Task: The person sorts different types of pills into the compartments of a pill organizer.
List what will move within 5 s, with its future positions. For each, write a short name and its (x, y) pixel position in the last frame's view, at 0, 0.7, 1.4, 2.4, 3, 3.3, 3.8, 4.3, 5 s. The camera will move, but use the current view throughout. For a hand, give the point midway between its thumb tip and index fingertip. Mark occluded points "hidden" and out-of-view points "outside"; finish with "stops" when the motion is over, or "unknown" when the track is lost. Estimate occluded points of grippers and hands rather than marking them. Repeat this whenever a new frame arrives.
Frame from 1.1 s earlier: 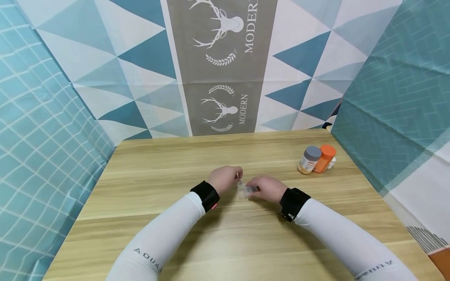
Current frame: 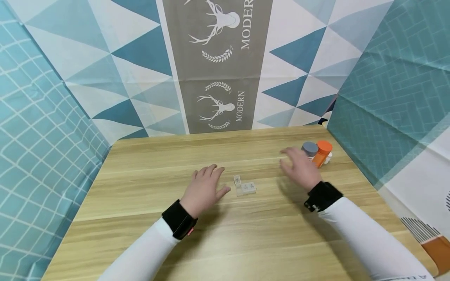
pill bottle with white label: (308, 156) (299, 162) (237, 206) (236, 202) (236, 202) (237, 202) (237, 202) (239, 199) (240, 199)
gray bottle cap with orange lining: (310, 148) (304, 151) (238, 193) (238, 190) (238, 191) (239, 190) (239, 191) (269, 175) (278, 183)
left hand: (223, 179) (215, 190) (240, 197) stops
right hand: (277, 158) (297, 152) (230, 195) (231, 194) (231, 193) (230, 193) (231, 192) (262, 179) (271, 181)

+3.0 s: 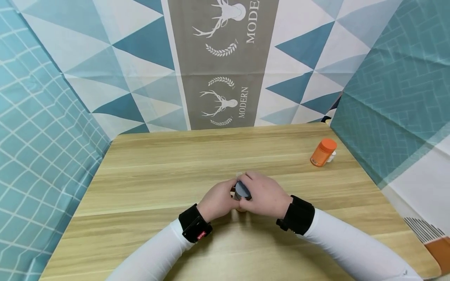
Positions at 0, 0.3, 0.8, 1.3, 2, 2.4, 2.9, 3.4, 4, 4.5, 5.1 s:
pill bottle with white label: (240, 201) (241, 201) (242, 200) (243, 197) (244, 197) (243, 199) (227, 185) (230, 183) (233, 181) (235, 181) (239, 180)
gray bottle cap with orange lining: (243, 190) (243, 188) (244, 189) (273, 173) (281, 181) stops
left hand: (242, 196) (242, 198) (242, 199) (243, 197) (243, 198) (243, 200) (227, 187) (227, 183) (228, 183) stops
right hand: (235, 191) (234, 191) (235, 191) (266, 178) (274, 179) (255, 180) (243, 185) stops

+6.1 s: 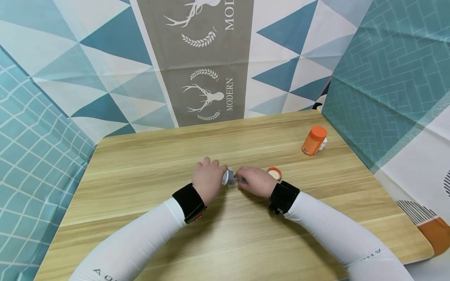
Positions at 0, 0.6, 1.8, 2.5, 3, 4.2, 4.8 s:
pill bottle with white label: (226, 177) (226, 177) (224, 178) (223, 184) (225, 192) (227, 192) (226, 196)
gray bottle cap with orange lining: (274, 173) (274, 173) (274, 173) (274, 173) hidden (240, 169) (226, 185)
left hand: (217, 176) (216, 177) (215, 176) (218, 186) (225, 193) stops
right hand: (233, 183) (232, 183) (231, 183) (232, 182) (248, 172) (234, 176) (219, 191)

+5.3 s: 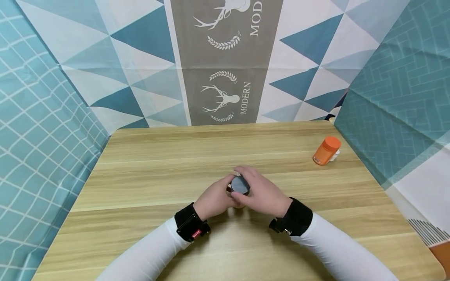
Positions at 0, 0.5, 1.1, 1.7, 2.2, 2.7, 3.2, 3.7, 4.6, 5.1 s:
pill bottle with white label: (238, 197) (239, 198) (239, 198) (239, 199) (239, 198) (239, 198) (245, 202) (299, 163) (307, 151) (307, 151)
gray bottle cap with orange lining: (240, 185) (241, 186) (240, 189) (240, 187) (240, 189) (240, 186) (248, 190) (303, 150) (312, 141) (312, 141)
left hand: (240, 194) (241, 192) (242, 191) (241, 195) (242, 190) (243, 192) (241, 194) (229, 190) (230, 185) (237, 179)
right hand: (229, 184) (232, 188) (235, 189) (234, 185) (232, 191) (231, 188) (238, 190) (295, 152) (266, 161) (242, 187)

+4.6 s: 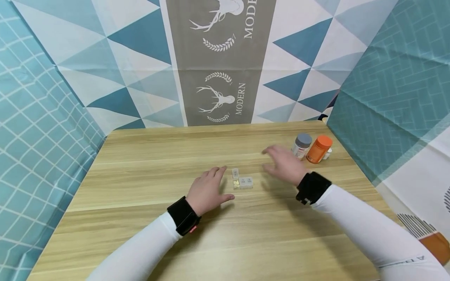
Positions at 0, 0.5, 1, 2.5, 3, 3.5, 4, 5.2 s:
left hand: (226, 183) (233, 177) (234, 180) (233, 187) (234, 187) (235, 188) stops
right hand: (261, 159) (237, 185) (237, 185) (237, 177) (238, 174) (250, 157) (294, 138) (294, 142)

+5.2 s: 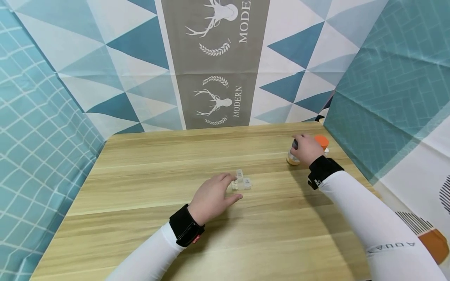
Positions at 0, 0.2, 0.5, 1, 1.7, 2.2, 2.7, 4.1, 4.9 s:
orange pill bottle: (321, 144) (321, 144) (317, 146) (313, 150) (313, 153) (266, 180) (234, 183) (234, 186) (234, 182)
right hand: (290, 142) (292, 140) (298, 134) (316, 136) (316, 146) (265, 173) (229, 180) stops

